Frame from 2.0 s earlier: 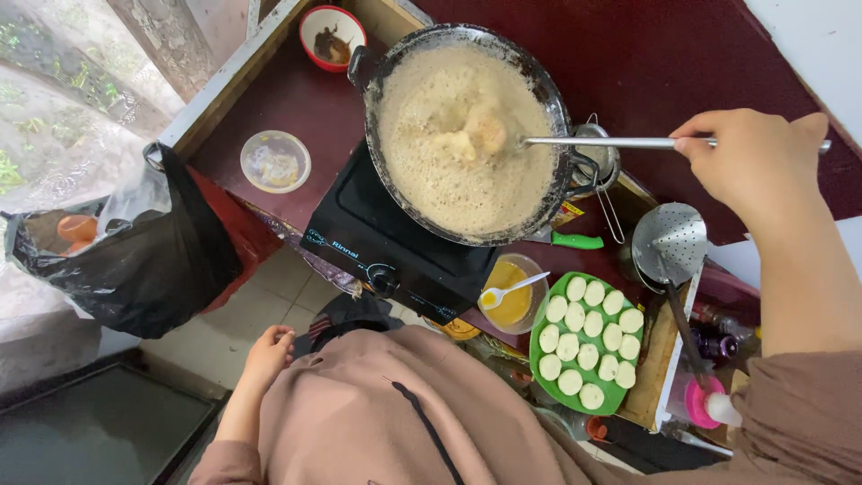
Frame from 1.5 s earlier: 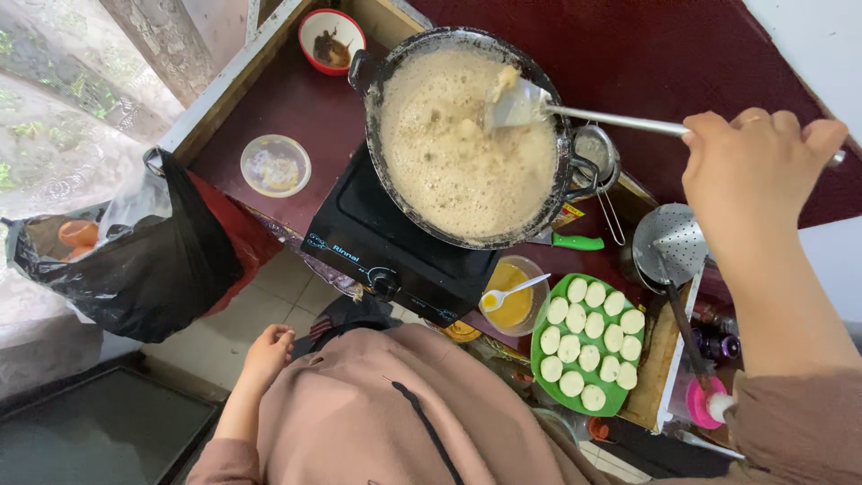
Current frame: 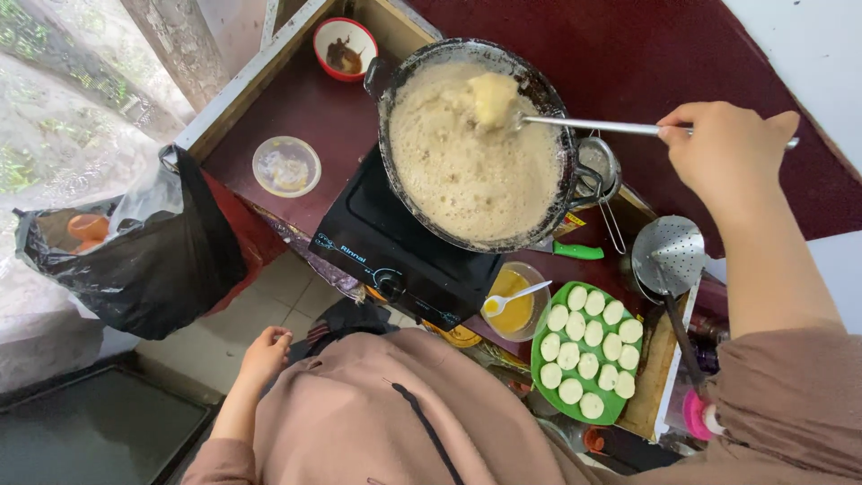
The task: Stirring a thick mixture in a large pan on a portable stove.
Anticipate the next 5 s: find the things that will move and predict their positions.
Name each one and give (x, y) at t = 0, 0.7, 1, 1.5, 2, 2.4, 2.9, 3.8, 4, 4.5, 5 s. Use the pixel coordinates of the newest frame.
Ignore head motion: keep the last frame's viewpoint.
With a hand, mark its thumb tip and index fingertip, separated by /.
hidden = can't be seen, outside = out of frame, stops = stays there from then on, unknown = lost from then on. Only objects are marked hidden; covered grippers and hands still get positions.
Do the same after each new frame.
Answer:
long metal spatula: (613, 127) (592, 113) (603, 79) (559, 96) (569, 110) (614, 81) (578, 105) (587, 119) (557, 139) (615, 82) (563, 165)
left hand: (287, 335)/(292, 338) (287, 340)/(292, 341) (286, 336)/(290, 337) (275, 347)/(279, 349) (283, 355)/(287, 359) (292, 350)/(294, 354) (287, 345)/(290, 349) (283, 342)/(285, 344) (282, 341)/(285, 342) (279, 341)/(278, 342) (285, 332)/(280, 332)
right hand: (672, 128)/(663, 141) (660, 115)/(649, 133) (665, 98)/(653, 81) (615, 97)/(598, 93) (628, 94)/(622, 105) (683, 61)/(673, 82) (646, 128)/(631, 128) (679, 158)/(661, 151) (620, 162)/(605, 167) (680, 127)/(672, 109) (618, 207)/(625, 211)

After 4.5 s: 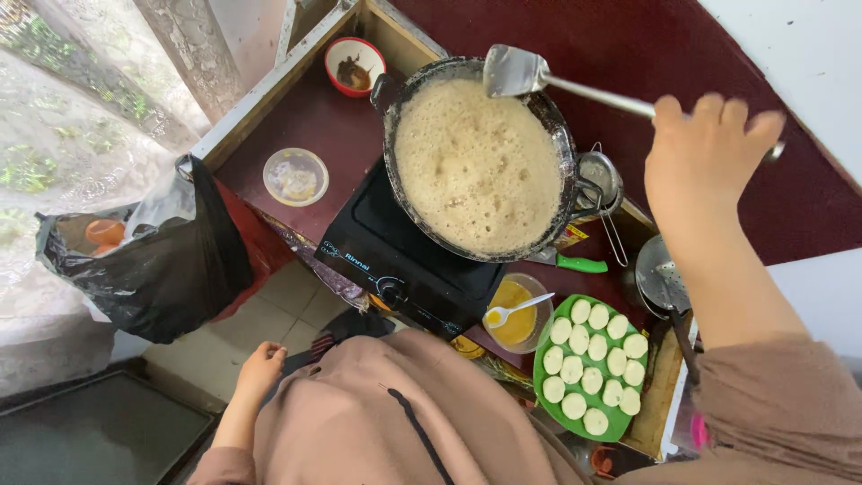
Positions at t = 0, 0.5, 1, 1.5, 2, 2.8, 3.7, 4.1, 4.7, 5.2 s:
long metal spatula: (613, 98) (563, 178) (601, 208) (601, 214) (557, 293) (510, 227) (647, 177) (696, 187) (611, 226) (593, 232)
black stove knob: (391, 290) (391, 290) (391, 290) (391, 290) (391, 290) (391, 290) (388, 287) (388, 291) (374, 295) (378, 294)
left hand: (283, 348)/(282, 350) (289, 340)/(284, 340) (299, 338)/(297, 340) (325, 324)/(326, 326) (328, 316)/(334, 318) (317, 321)/(321, 325) (382, 294)/(392, 315) (373, 297)/(387, 315) (348, 295)/(365, 312) (344, 292)/(362, 309)
right hand: (677, 141)/(669, 124) (617, 219)/(624, 222) (660, 253)/(661, 243) (645, 260)/(649, 258) (600, 358)/(601, 366) (571, 254)/(569, 265) (727, 191)/(717, 205) (755, 217)/(756, 216) (615, 290)/(620, 282) (592, 289)/(596, 282)

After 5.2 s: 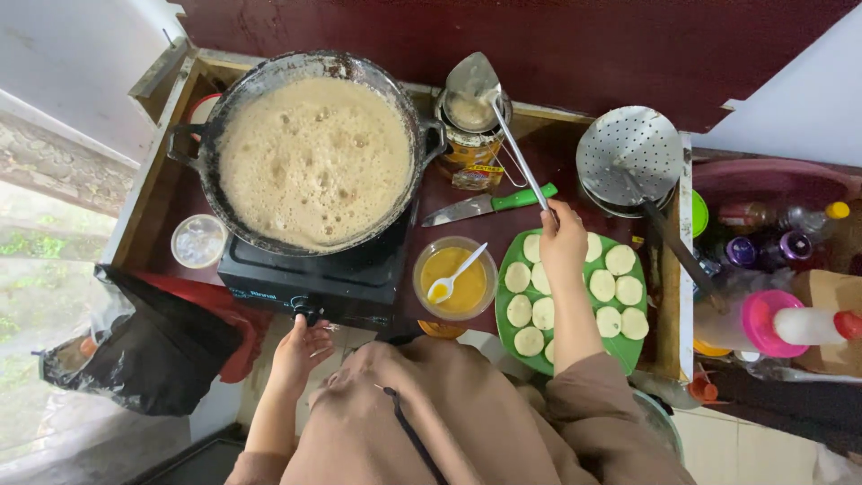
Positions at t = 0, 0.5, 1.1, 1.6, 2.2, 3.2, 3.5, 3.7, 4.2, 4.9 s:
long metal spatula: (519, 154) (525, 143) (391, 100) (315, 153) (343, 219) (400, 128) (421, 113) (451, 85) (543, 106) (529, 140)
left hand: (296, 316)/(326, 324) (303, 312)/(331, 321) (312, 335)/(329, 337) (288, 368)/(304, 367) (294, 368)/(309, 366) (308, 358)/(323, 353) (327, 343)/(340, 341) (336, 334)/(351, 333) (350, 331)/(362, 330) (347, 342)/(357, 341)
right hand: (544, 213)/(547, 204) (557, 201)/(559, 193) (447, 135)/(440, 123) (368, 170)/(368, 162) (394, 223)/(401, 217) (469, 91)/(465, 107) (488, 75)/(481, 92) (528, 48)/(519, 64) (599, 139)/(599, 128) (564, 190)/(568, 183)

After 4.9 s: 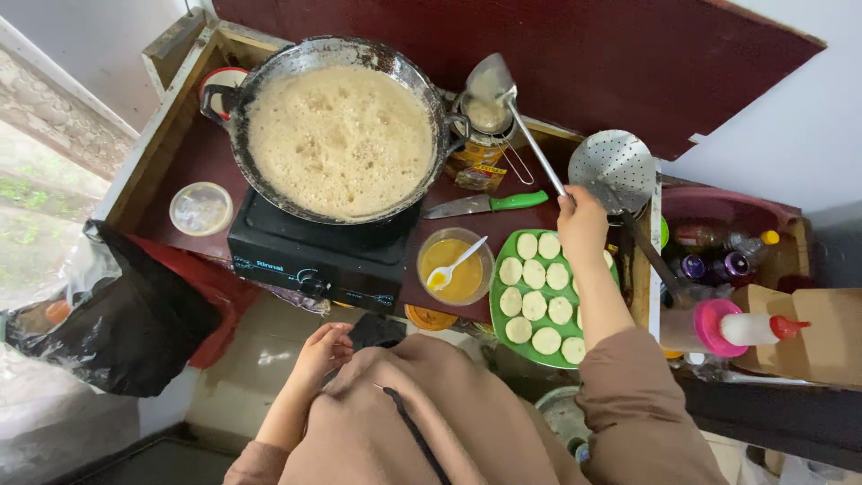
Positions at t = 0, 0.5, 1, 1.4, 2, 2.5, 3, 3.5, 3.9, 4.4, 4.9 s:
long metal spatula: (535, 148) (454, 75) (439, 117) (420, 118) (435, 85) (466, 47) (464, 143) (423, 204) (426, 121) (440, 102) (512, 55)
left hand: (341, 326)/(350, 327) (334, 335)/(344, 335) (304, 345)/(318, 345) (294, 340)/(309, 340) (300, 333)/(313, 334) (303, 331)/(316, 332) (301, 334)/(315, 334) (301, 341)/(314, 343) (290, 350)/(305, 350) (299, 344)/(311, 345) (357, 346)/(368, 344)
right hand: (563, 195)/(565, 190) (510, 111)/(508, 108) (484, 104)/(476, 113) (463, 102)/(457, 114) (486, 71)/(482, 76) (528, 67)/(518, 47) (525, 154)/(529, 157) (481, 216)/(489, 222) (500, 123)/(502, 129) (516, 90)/(516, 102) (593, 37)/(581, 43)

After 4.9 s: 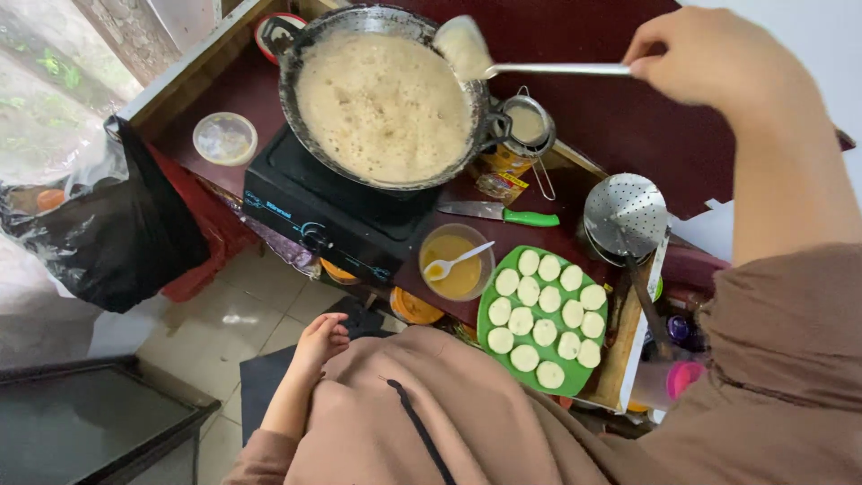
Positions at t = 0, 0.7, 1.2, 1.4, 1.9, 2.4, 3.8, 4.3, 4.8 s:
long metal spatula: (566, 67) (565, 151) (555, 168) (565, 170) (581, 148) (630, 77) (482, 176) (499, 162) (463, 193)
perforated metal skimmer with wooden handle: (628, 251) (628, 251) (628, 251) (628, 251) (610, 240) (550, 221) (199, 162) (208, 143) (224, 142)
left hand: (335, 316)/(346, 317) (365, 332)/(372, 335) (569, 315)/(567, 319) (623, 300)/(616, 314) (623, 303)/(619, 309) (512, 308)/(500, 305) (168, 242)/(207, 241) (176, 227)/(212, 228) (189, 222)/(225, 222)
right hand: (645, 69)/(632, 73) (594, 204)/(594, 196) (584, 210)/(580, 206) (599, 216)/(595, 211) (619, 201)/(614, 196) (685, 119)/(668, 111) (549, 226)/(537, 212) (545, 199)/(542, 190) (520, 216)/(513, 212)

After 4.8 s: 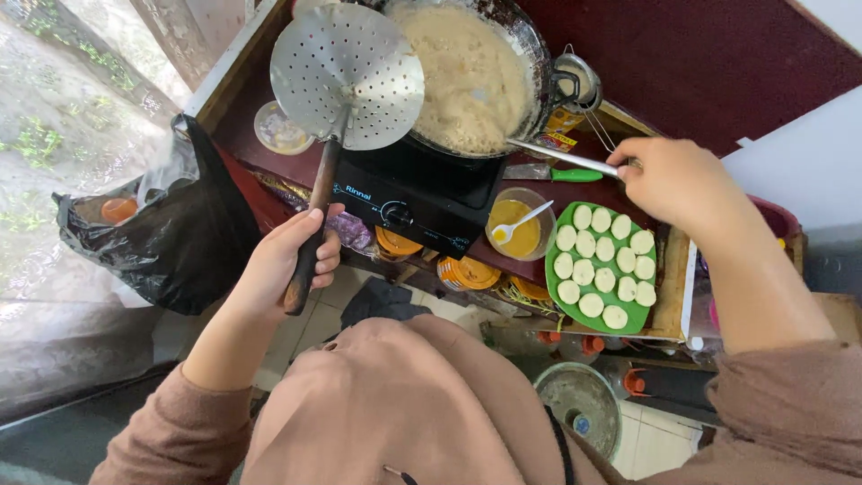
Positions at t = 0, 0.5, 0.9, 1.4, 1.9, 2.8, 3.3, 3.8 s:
long metal spatula: (559, 155) (596, 91) (614, 62) (653, 87) (594, 122) (626, 114) (534, 57) (487, 86)
perforated metal skimmer with wooden handle: (337, 129) (339, 126) (365, 119) (402, 127) (444, 128) (443, 119) (357, 121) (299, 158)
left hand: (319, 211)/(344, 208) (323, 211)/(348, 207) (351, 208)/(372, 201) (386, 217)/(405, 206) (425, 225)/(436, 210) (424, 215)/(438, 199) (338, 224)/(365, 208) (284, 250)/(310, 237)
right hand: (625, 170)/(610, 168) (684, 91)/(658, 103) (688, 57)/(666, 69) (697, 115)/(688, 109) (607, 180)/(607, 169) (636, 170)/(634, 161) (568, 101)/(559, 80) (544, 123)/(524, 118)

